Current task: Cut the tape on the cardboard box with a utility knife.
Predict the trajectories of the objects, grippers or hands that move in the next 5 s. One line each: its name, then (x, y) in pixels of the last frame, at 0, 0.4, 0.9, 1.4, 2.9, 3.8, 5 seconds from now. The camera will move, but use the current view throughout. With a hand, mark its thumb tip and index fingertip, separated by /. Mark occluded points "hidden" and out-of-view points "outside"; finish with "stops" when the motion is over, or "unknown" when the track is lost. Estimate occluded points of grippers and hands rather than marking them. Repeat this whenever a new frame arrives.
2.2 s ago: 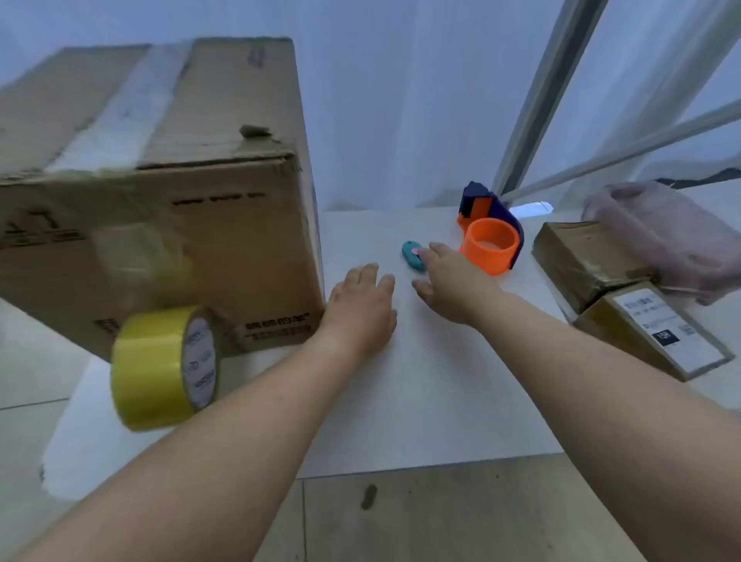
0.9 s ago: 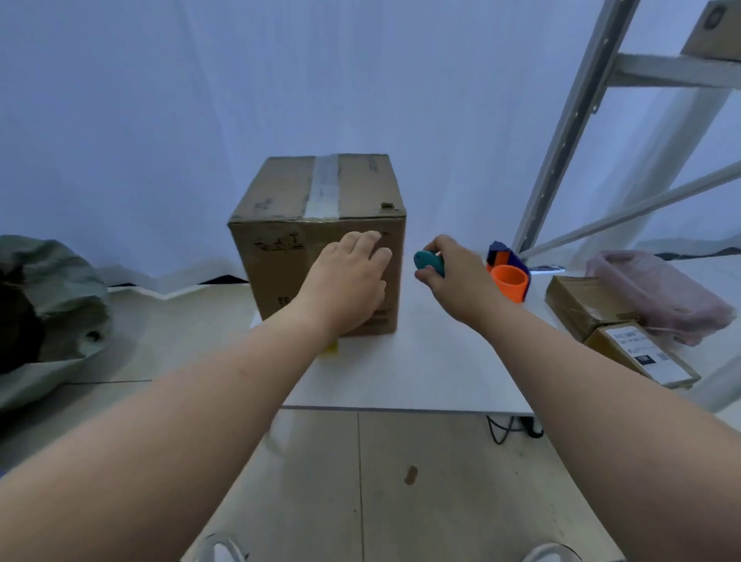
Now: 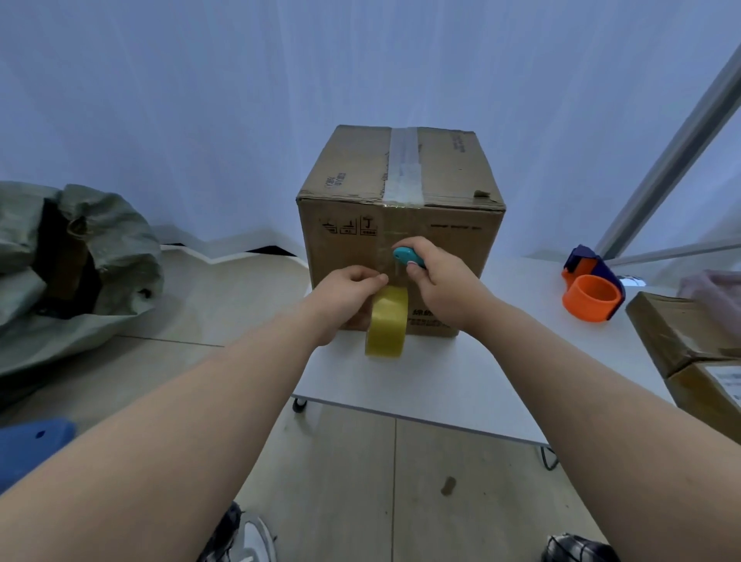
small teal utility knife: (408, 256) (424, 256) (434, 275) (421, 275) (393, 278) stops
right hand: (408, 262)/(394, 241) (413, 263)/(413, 247) (429, 270)/(428, 252) (420, 280)/(415, 267) (401, 288)/(397, 276) (399, 285)/(396, 273) (395, 280)/(392, 271)

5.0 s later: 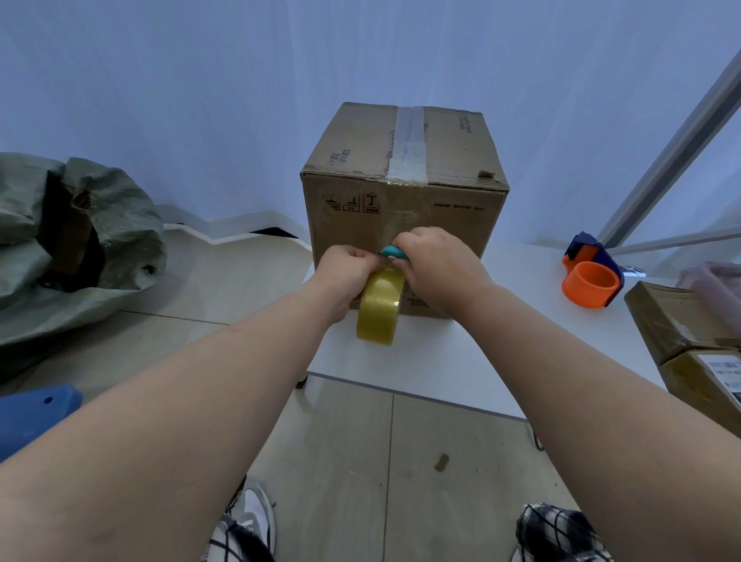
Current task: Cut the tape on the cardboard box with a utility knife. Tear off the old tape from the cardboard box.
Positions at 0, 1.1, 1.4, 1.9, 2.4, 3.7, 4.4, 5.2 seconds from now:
small teal utility knife: (394, 251) (394, 254) (392, 254) (393, 254) (419, 262) (580, 353) (587, 364) hidden
yellow tape roll: (380, 306) (382, 306) (382, 306) (382, 306) (365, 313) (513, 311) (506, 316) (506, 316)
left hand: (386, 256)/(380, 258) (382, 255)/(382, 261) (383, 255)/(383, 260) (385, 255)/(384, 259) (373, 266)/(373, 269) (526, 332)/(533, 330) (539, 301)/(550, 279) (364, 245)/(358, 233)
right hand: (396, 257)/(394, 249) (400, 266)/(396, 252) (402, 263)/(396, 250) (402, 263)/(397, 252) (421, 260)/(422, 258) (574, 349)/(585, 342) (568, 302)/(574, 294) (412, 254)/(411, 254)

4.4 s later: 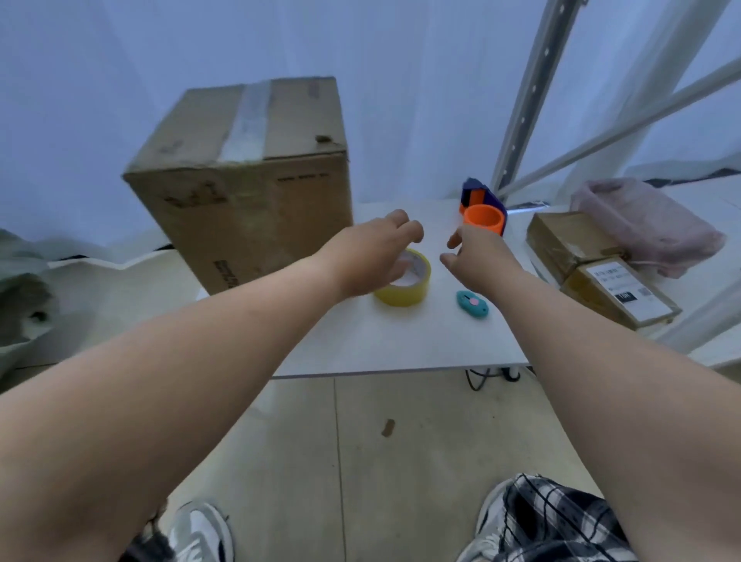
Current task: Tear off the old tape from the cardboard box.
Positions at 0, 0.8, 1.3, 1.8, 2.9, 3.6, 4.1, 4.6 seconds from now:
large taped cardboard box: (249, 185) (249, 185) (249, 185) (262, 192) (272, 197) (268, 195) stops
left hand: (406, 256)/(416, 232) (223, 240)/(220, 229) (251, 231)/(248, 228) (235, 182)/(228, 153) (280, 200)/(258, 159) (266, 201)/(259, 152) (257, 212)/(238, 164) (253, 201)/(236, 159)
right hand: (444, 251)/(451, 241) (281, 238)/(283, 238) (269, 232)/(272, 232) (278, 238)/(272, 251) (301, 242)/(300, 255) (280, 240)/(290, 249) (283, 239)/(293, 254) (258, 190)/(280, 171)

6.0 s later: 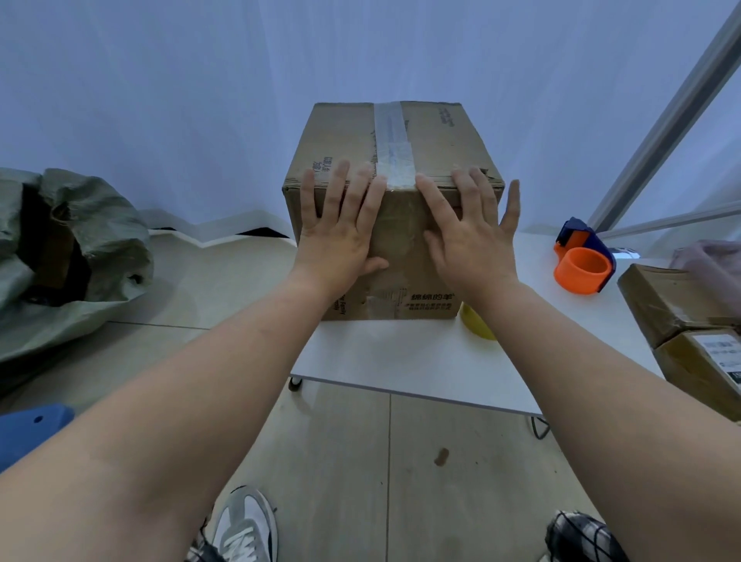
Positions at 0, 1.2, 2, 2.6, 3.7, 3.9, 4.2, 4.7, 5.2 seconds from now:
large taped cardboard box: (394, 209) (394, 209) (390, 209) (390, 208) (394, 208) (393, 209) (396, 209) (361, 202) (355, 210)
left hand: (382, 264)/(367, 178) (425, 201)/(383, 183) (388, 223)/(357, 172) (358, 224)/(355, 172) (374, 259)/(363, 181) (400, 217)/(374, 171) (405, 243)/(378, 181) (364, 194)/(361, 161) (368, 196)/(375, 165)
right hand: (432, 225)/(427, 176) (453, 221)/(428, 175) (396, 211)/(431, 178) (379, 206)/(427, 177) (413, 263)/(420, 177) (424, 244)/(422, 172) (467, 209)/(482, 161) (429, 197)/(420, 170) (452, 201)/(437, 176)

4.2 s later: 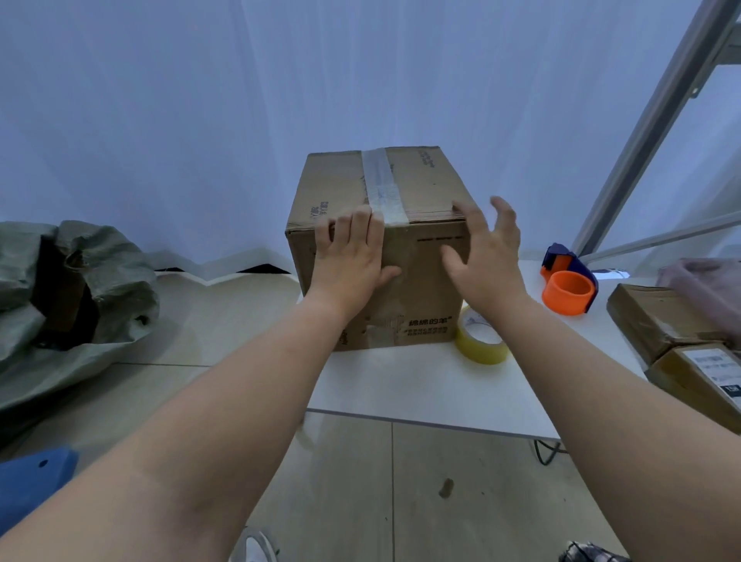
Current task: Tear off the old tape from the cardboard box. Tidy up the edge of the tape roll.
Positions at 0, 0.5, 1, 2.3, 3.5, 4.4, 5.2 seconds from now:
yellow tape roll: (483, 336) (483, 336) (483, 336) (506, 331) (516, 341) (533, 336) (529, 347)
large taped cardboard box: (384, 243) (351, 238) (345, 246) stops
left hand: (393, 274)/(365, 220) (352, 233)/(349, 203) (355, 235)/(361, 207) (510, 349)/(504, 329) (521, 311)/(510, 315) (530, 327)/(515, 316) (529, 316)/(518, 317)
right hand: (446, 242)/(456, 199) (410, 233)/(401, 209) (431, 236)/(416, 214) (550, 354)/(543, 341) (532, 311)/(530, 311) (540, 321)/(538, 321) (551, 299)/(561, 308)

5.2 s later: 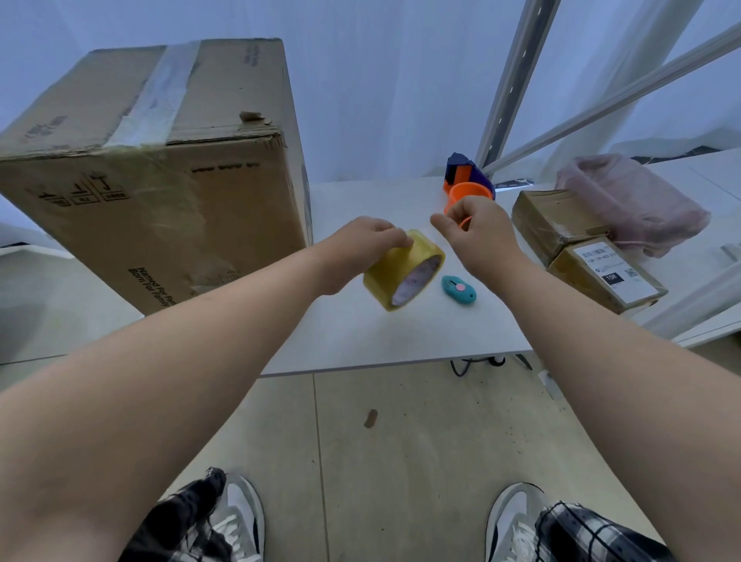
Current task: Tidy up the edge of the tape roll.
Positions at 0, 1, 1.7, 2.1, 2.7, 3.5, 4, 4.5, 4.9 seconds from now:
yellow tape roll: (404, 270) (394, 252) (390, 273) (398, 275) (386, 281) stops
left hand: (412, 235)/(406, 239) (394, 244)/(385, 243) (400, 217)/(399, 220) (400, 211)/(401, 217) (398, 220)/(400, 213) (394, 222)/(392, 226) (395, 231)/(391, 224) (388, 233)/(385, 245) (387, 235)/(380, 226)
right hand: (435, 212)/(445, 221) (434, 195)/(443, 203) (399, 204)/(405, 200) (407, 200)/(407, 190) (412, 206)/(413, 179) (391, 231)/(392, 223) (393, 230)/(390, 240) stops

